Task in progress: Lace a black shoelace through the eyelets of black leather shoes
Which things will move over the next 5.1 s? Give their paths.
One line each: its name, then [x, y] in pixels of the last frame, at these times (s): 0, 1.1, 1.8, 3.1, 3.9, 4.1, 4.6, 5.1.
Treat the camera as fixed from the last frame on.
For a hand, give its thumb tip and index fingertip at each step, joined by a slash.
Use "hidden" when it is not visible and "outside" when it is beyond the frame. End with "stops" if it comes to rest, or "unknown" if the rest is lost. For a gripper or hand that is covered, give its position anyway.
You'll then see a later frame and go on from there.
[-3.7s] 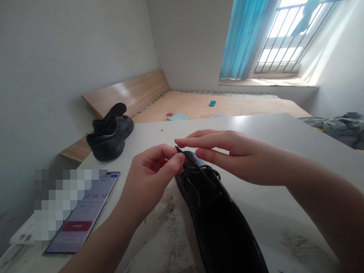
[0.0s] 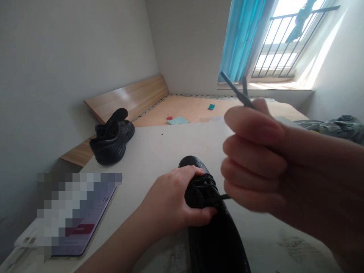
black shoelace: [225, 190] [196, 166] [193, 168] [202, 183] [205, 185] [204, 185] [205, 180] [206, 178]
left hand: [213, 210]/[208, 176] [207, 177]/[211, 181] [185, 155]/[192, 161] [188, 169]/[173, 191] [194, 189]/[185, 199] [195, 186]/[182, 202] [201, 182]/[202, 186] [205, 181]/[204, 180]

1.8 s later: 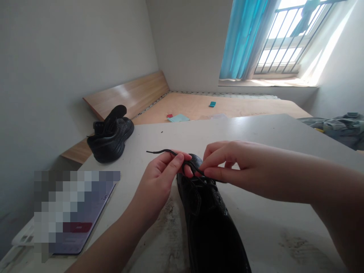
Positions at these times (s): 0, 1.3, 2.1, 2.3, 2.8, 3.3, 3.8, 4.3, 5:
black shoelace: [192, 167] [202, 183] [206, 185] [204, 185] [205, 179] [206, 177] [205, 178] stops
left hand: [184, 153]/[191, 159] [188, 168]/[171, 190] [193, 189]/[184, 198] [195, 186]/[181, 203] [201, 182]/[202, 186] [205, 181]/[204, 179] [205, 177]/[207, 174] [205, 175]/[205, 176] [200, 181]/[209, 179]

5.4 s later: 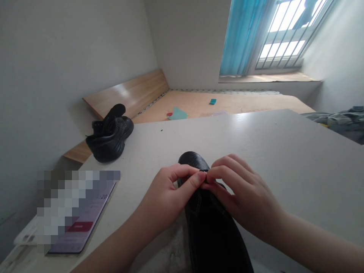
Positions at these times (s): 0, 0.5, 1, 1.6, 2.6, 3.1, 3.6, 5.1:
left hand: [206, 173]/[208, 186] [203, 178]/[207, 178] [194, 181]/[207, 170] [198, 187]/[213, 193] [197, 184]/[193, 190] [196, 191]/[197, 192] [191, 186]/[199, 191] [205, 182]/[192, 191]
right hand: [206, 180]/[209, 186] [210, 186]/[206, 190] [207, 184]/[206, 186] [203, 178]/[204, 189] [216, 169]/[219, 177] [208, 177]/[207, 181] [209, 172]/[210, 179] [213, 161]/[212, 173]

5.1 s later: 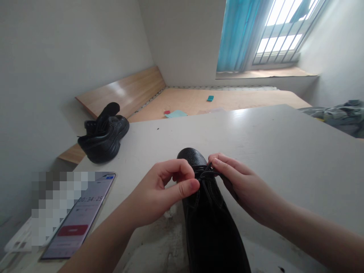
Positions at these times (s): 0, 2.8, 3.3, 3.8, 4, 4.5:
black leather shoe: [208, 212] hidden hidden outside stops
black leather shoe: [103, 140] [97, 131] [102, 137] [164, 153] [186, 171] [206, 201]
black insole: [106, 115] [86, 110] [90, 116] [158, 125] [186, 142] [192, 176]
black shoelace: hidden hidden hidden [160, 129] [184, 147] [194, 188]
left hand: [201, 182]/[188, 191] [107, 137]/[87, 129] [106, 140]/[107, 138] [170, 161]/[168, 156] [191, 199]/[195, 182] [181, 171]/[188, 157]

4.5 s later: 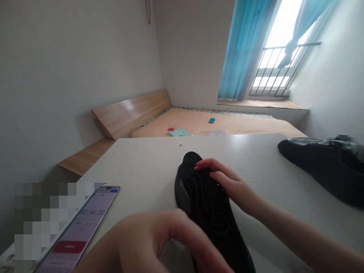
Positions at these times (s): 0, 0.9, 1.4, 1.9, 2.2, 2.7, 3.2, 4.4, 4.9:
black leather shoe: [212, 220] [209, 230] [206, 229] [209, 226] [209, 226] [209, 226] [209, 226] [209, 226] [210, 222]
black insole: [204, 193] [202, 199] [198, 194] [204, 197] [207, 189] [209, 184] [249, 222] [213, 200] [251, 193]
black shoelace: [206, 203] [196, 202] [201, 189] [246, 159] [245, 188] stops
left hand: [191, 189]/[196, 177] [192, 183]/[197, 175] [178, 182]/[200, 181] [191, 182]/[198, 181] [190, 182]/[199, 177] [180, 178]/[188, 154] [200, 192]/[204, 193] [187, 176]/[186, 192] [196, 207]/[194, 185]
right hand: [209, 173]/[198, 169] [193, 214]/[195, 187] [205, 189]/[198, 189] [235, 147]/[234, 151] [222, 158]/[218, 160] [209, 182]/[206, 193] [235, 210]/[235, 220] [209, 214]/[215, 196] [224, 173]/[223, 151]

